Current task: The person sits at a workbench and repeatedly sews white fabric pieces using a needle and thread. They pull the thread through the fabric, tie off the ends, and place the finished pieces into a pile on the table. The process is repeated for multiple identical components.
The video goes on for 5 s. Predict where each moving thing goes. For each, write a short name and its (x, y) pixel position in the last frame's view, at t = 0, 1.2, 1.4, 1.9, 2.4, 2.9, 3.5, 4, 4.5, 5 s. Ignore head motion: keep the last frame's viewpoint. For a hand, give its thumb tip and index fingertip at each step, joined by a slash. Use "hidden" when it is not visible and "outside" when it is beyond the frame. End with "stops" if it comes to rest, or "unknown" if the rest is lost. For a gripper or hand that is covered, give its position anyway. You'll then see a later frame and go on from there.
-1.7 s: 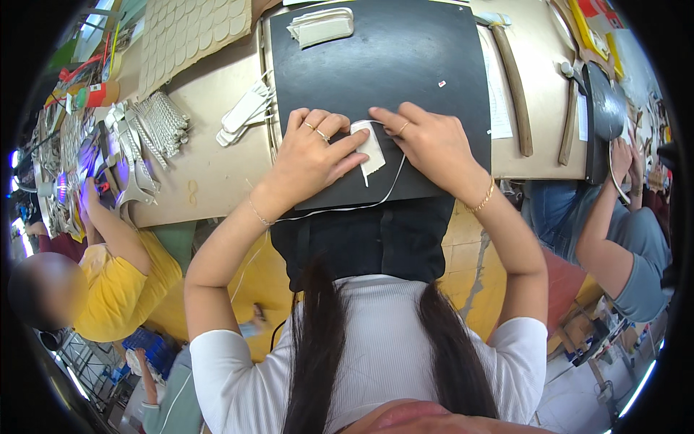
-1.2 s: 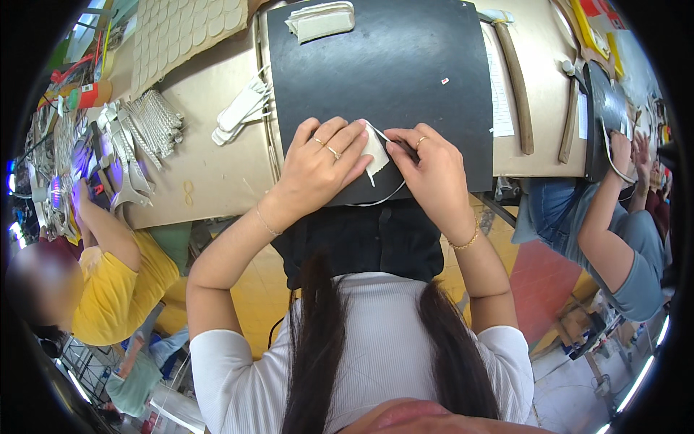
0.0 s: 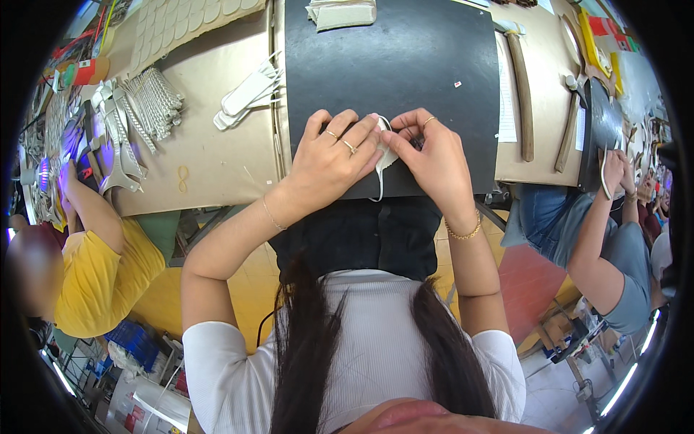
white rounded fabric piece: (385, 146) (383, 145) (385, 146) (381, 144) (375, 156) (377, 175) (322, 144) (240, 121) stops
long thin white tape: (381, 188) (362, 200) (367, 200) (370, 200) (400, 188) (391, 198) (385, 186) (446, 144) (453, 104) (446, 158)
small dark thread snips: (418, 141) (403, 186) (400, 185) (400, 188) (421, 167) (410, 178) (444, 159) (527, 139) (470, 134) (540, 130)
left hand: (373, 152)/(373, 132) (372, 152)/(373, 131) (371, 152)/(379, 130) (368, 139)/(369, 109) (366, 148)/(360, 127) (370, 166)/(357, 159) (318, 137)/(302, 130) (403, 185)/(400, 173) (431, 132)/(431, 134) (372, 193)/(371, 195)
right hand: (385, 131)/(396, 126) (400, 181)/(393, 150) (399, 181)/(392, 150) (409, 187)/(391, 149) (407, 175)/(421, 145) (400, 183)/(404, 155) (426, 155)/(434, 127) (498, 115)/(515, 86) (459, 120)/(435, 127) (555, 96)/(537, 82)

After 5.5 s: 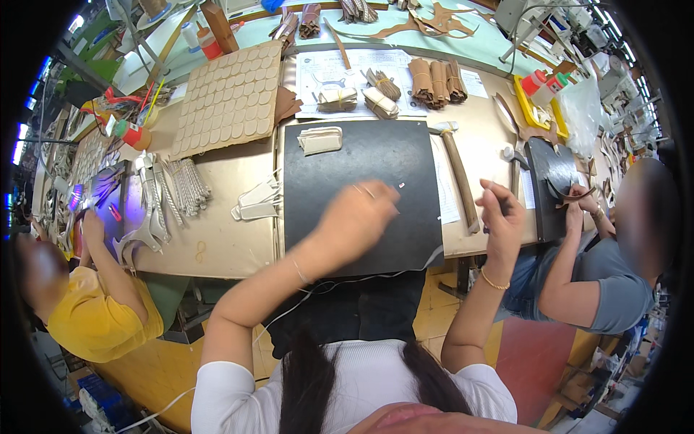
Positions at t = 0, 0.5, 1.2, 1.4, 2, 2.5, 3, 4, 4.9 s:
white rounded fabric piece: hidden hidden (334, 158) (337, 160) (365, 240) stops
long thin white tape: (436, 254) (435, 251) (434, 242) (434, 246) (402, 261) (390, 275) (354, 234) (354, 234) (380, 243)
small dark thread snips: (502, 207) (474, 217) (461, 215) (462, 218) (405, 230) (383, 235) hidden hidden hidden
left hand: (386, 217)/(388, 199) (326, 154)/(325, 138) (332, 164)/(327, 155) (337, 166)/(330, 155) (350, 262)/(354, 239) (348, 266)/(352, 245) stops
right hand: (481, 189)/(478, 180) (450, 210)/(445, 210) (437, 205)/(431, 204) (441, 207)/(436, 207) (382, 227)/(379, 225) (365, 232)/(371, 235) (373, 241)/(368, 234) (377, 243)/(366, 233) (400, 254)/(385, 242)

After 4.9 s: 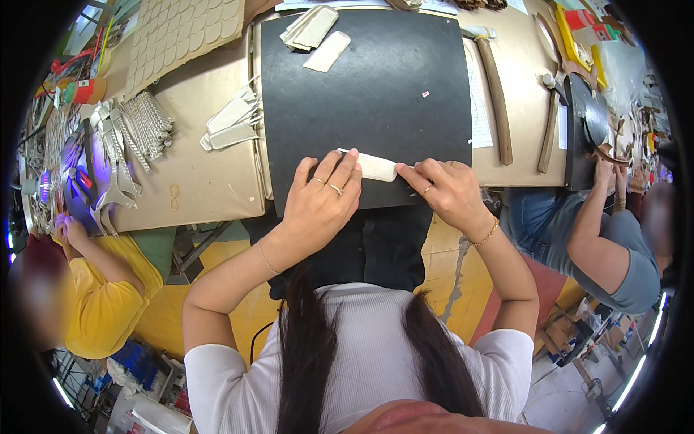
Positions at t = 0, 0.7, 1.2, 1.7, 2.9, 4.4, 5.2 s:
white rounded fabric piece: (374, 167) (384, 173) (392, 174) (393, 174) (371, 176) (374, 178) (378, 179)
long thin white tape: (394, 165) (404, 165) (400, 169) (399, 170) (390, 145) (384, 153) (388, 168)
left hand: (350, 191)/(356, 166) (369, 181)/(388, 165) (373, 185)/(389, 163) (373, 182)/(386, 163) (358, 174)/(368, 153) (354, 180)/(372, 156) (363, 177)/(368, 157)
right hand: (418, 180)/(401, 165) (410, 174)/(414, 155) (408, 201)/(403, 174) (410, 201)/(403, 177) (402, 145)/(403, 134) (412, 165)/(389, 151) (399, 181)/(401, 172)

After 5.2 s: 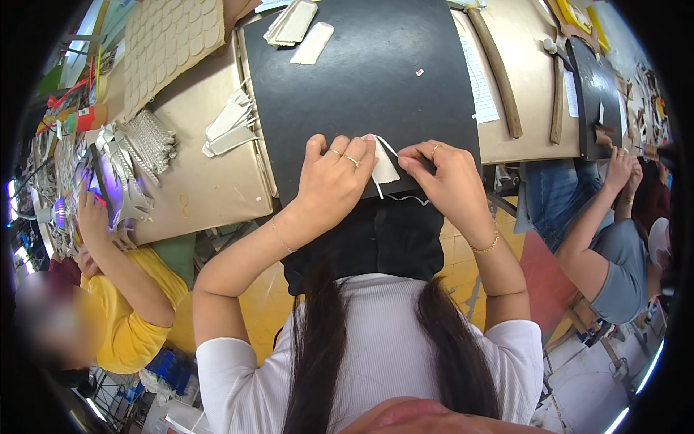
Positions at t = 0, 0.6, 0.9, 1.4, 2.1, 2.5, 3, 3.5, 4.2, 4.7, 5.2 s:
white rounded fabric piece: (383, 162) (382, 159) (382, 160) (382, 158) (377, 157) (369, 152) (359, 164) (349, 171) (233, 136) stops
white rounded fabric piece: (312, 43) (312, 43) (312, 43) (312, 43) (312, 43) (312, 43) (312, 43) (312, 43) (312, 43) (344, 74) (356, 143)
long thin white tape: (391, 150) (387, 152) (389, 156) (390, 160) (391, 164) (388, 159) (408, 173) (393, 164) (412, 127) (396, 103) (387, 121)
small dark thread snips: hidden (407, 192) (407, 195) (404, 200) (403, 212) (407, 198) (426, 192) (425, 165) (461, 94) (448, 111) (433, 129)
left hand: (368, 161)/(369, 140) (366, 157)/(372, 133) (362, 158)/(372, 132) (368, 155)/(371, 133) (377, 138)/(359, 125) (368, 162)/(359, 132) (368, 170)/(356, 158) (353, 176)/(341, 164) (318, 103)/(304, 80) (331, 93)/(328, 75) (361, 177)/(355, 145)
right hand: (403, 161)/(405, 153) (410, 184)/(396, 161) (414, 186)/(397, 165) (413, 193)/(398, 171) (415, 205)/(399, 172) (409, 188)/(403, 163) (409, 191)/(420, 168) (406, 162)/(414, 147) (433, 79)/(453, 85) (403, 122)/(413, 120) (403, 131)/(400, 119)

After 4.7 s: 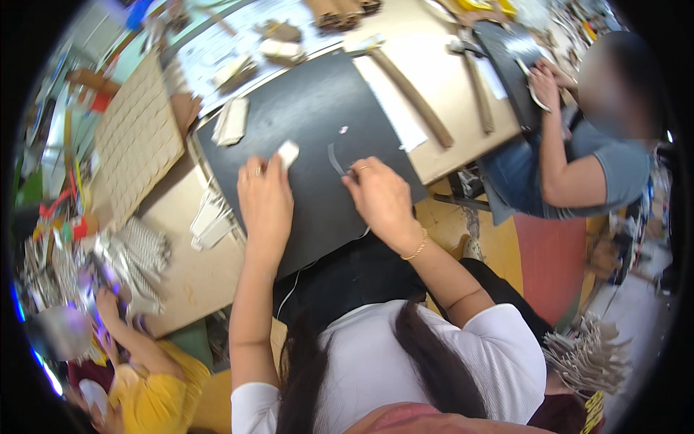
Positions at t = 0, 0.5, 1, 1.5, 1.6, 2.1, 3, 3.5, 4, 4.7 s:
white rounded fabric piece: (285, 156) (313, 210) (313, 211) (308, 212) (307, 211) (309, 212) (314, 211) (312, 222) stops
long thin white tape: (337, 164) (333, 183) (337, 180) (303, 202) (302, 201) (306, 201) (336, 199) (330, 254) (319, 259) (283, 291)
small dark thread snips: (380, 154) (372, 176) (369, 177) (329, 190) (330, 191) (331, 190) (323, 191) (319, 191) (322, 190) (325, 196)
left hand: (282, 173)/(275, 159) (329, 236)/(314, 211) (328, 242)/(311, 219) (329, 242)/(313, 220) (328, 242)/(313, 220) (330, 243)/(314, 222) (331, 233)/(326, 202) (300, 225)/(312, 203) (302, 222)/(311, 201) (304, 221)/(313, 202)
right hand: (347, 178)/(356, 173) (348, 188)/(343, 177) (351, 180)/(356, 175) (312, 202)/(322, 208) (314, 201)/(322, 208) (316, 201)/(325, 206) (338, 198)/(349, 199) (315, 198)/(323, 188) (318, 197)/(323, 186) (340, 214)/(327, 200)

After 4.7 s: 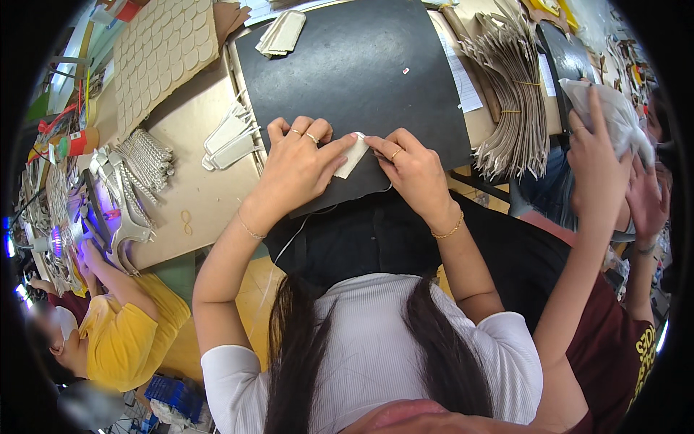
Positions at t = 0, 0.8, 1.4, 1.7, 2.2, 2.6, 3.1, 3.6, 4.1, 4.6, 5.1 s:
white rounded fabric piece: (350, 156) (328, 149) (338, 158) (339, 160) (340, 162) (346, 158) (342, 158) (342, 159) (338, 161) (339, 172) (346, 183)
long thin white tape: (297, 231) (354, 153) (356, 138) (366, 160) (374, 161) (351, 147) (354, 201) (353, 201) (355, 200) (370, 170) (369, 169)
small dark thread snips: (367, 136) (370, 145) (371, 143) (371, 117) (351, 112) (376, 150) (371, 181) (370, 184) (376, 191) (385, 181) (385, 176)
left hand: (338, 157)/(353, 138) (322, 155)/(316, 128) (325, 161)/(324, 141) (326, 162)/(326, 140) (327, 163)/(325, 142) (332, 161)/(328, 142) (332, 160)/(326, 143) (338, 151)/(324, 139) (335, 166)/(323, 144) (334, 171)/(320, 162) (341, 189)/(327, 184)
right hand: (378, 159)/(369, 140) (357, 155)/(370, 142) (359, 146)/(371, 138) (347, 124)/(351, 123) (336, 121)/(347, 109) (359, 152)/(362, 141) (373, 178)/(353, 153) (375, 182)/(352, 156) (373, 192)/(359, 160) (380, 188)/(382, 164) (375, 180)/(378, 159)

